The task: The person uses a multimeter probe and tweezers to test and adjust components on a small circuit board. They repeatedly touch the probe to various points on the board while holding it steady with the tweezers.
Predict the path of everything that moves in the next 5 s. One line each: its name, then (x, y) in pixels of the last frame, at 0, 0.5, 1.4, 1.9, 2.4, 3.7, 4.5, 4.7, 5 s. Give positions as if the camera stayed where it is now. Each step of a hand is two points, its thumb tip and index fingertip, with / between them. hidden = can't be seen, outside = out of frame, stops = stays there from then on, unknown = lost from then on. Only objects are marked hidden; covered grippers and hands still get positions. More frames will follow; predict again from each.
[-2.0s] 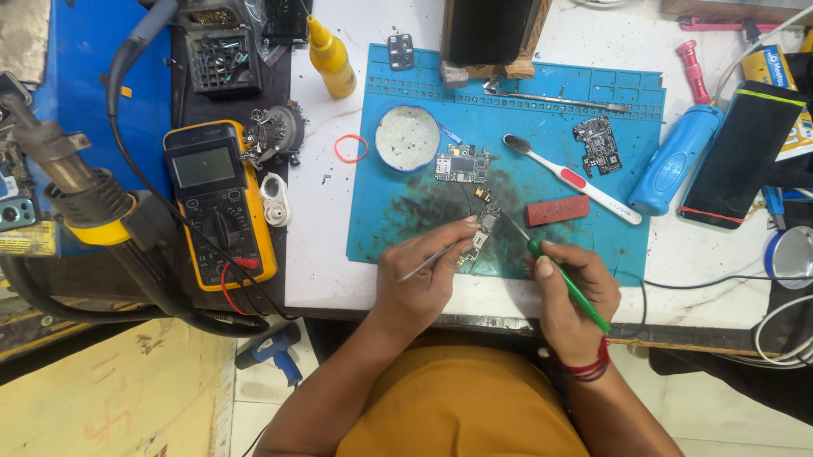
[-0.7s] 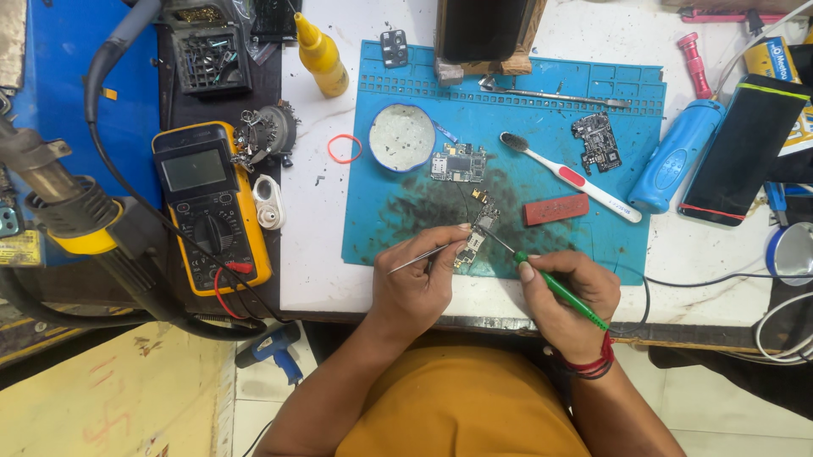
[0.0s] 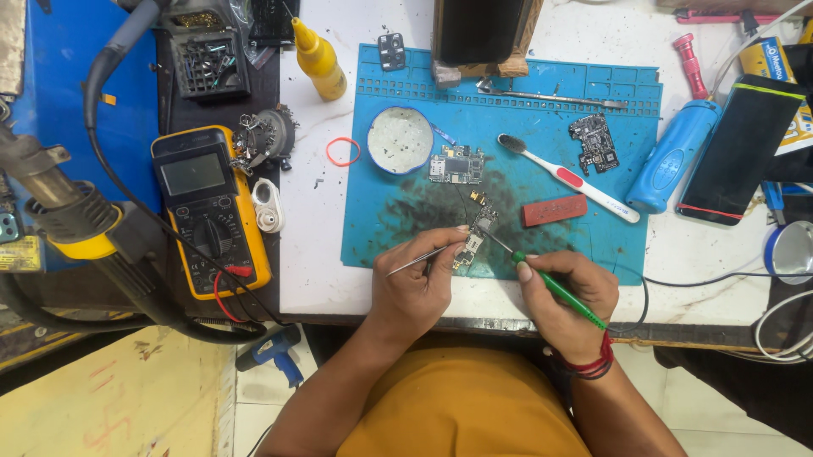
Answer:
green-handled probe (soldering pen): (546, 279) (546, 278) (550, 273) (551, 273) (550, 272) (538, 251) (547, 279) stops
right hand: (525, 267)/(532, 260) (528, 265)/(534, 257) (532, 261)/(536, 254) (532, 260)/(538, 253) (531, 260)/(537, 253) (522, 247)/(525, 214) (516, 260)/(527, 257) stops

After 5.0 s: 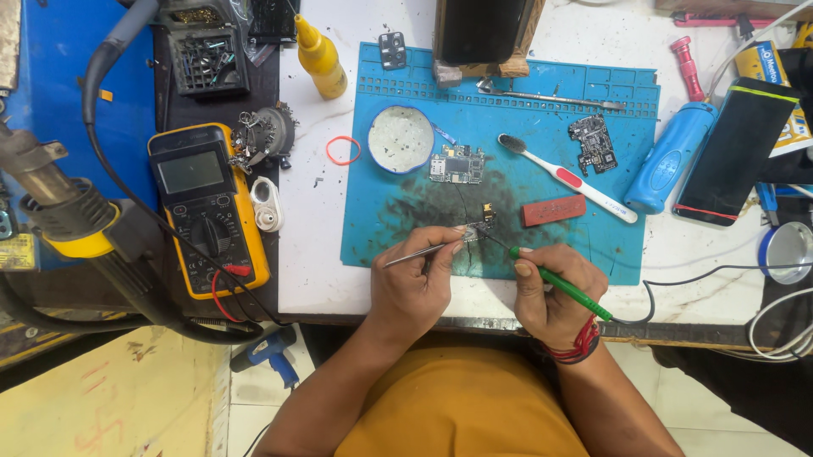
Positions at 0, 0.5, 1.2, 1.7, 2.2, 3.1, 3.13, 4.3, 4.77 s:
right hand: (518, 255)/(531, 256) (518, 255)/(529, 256) (515, 256)/(528, 254) (514, 256)/(528, 255) (516, 256)/(527, 255) (516, 257)/(526, 259) (516, 257)/(526, 259) (523, 264)/(531, 256) (513, 263)/(509, 244)

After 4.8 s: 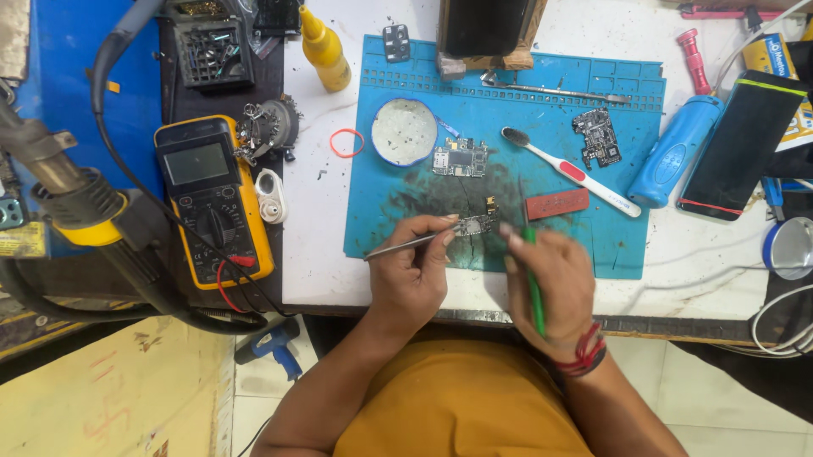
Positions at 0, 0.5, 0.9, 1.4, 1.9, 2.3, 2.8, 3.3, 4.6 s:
green-handled probe (soldering pen): (532, 269) (512, 244) (544, 268) (534, 277) stops
small narrow circuit board: (465, 226) (477, 209) (471, 214) stops
right hand: (512, 255)/(509, 236) (480, 245)/(492, 223) (527, 255)/(531, 236) (514, 262)/(522, 257) stops

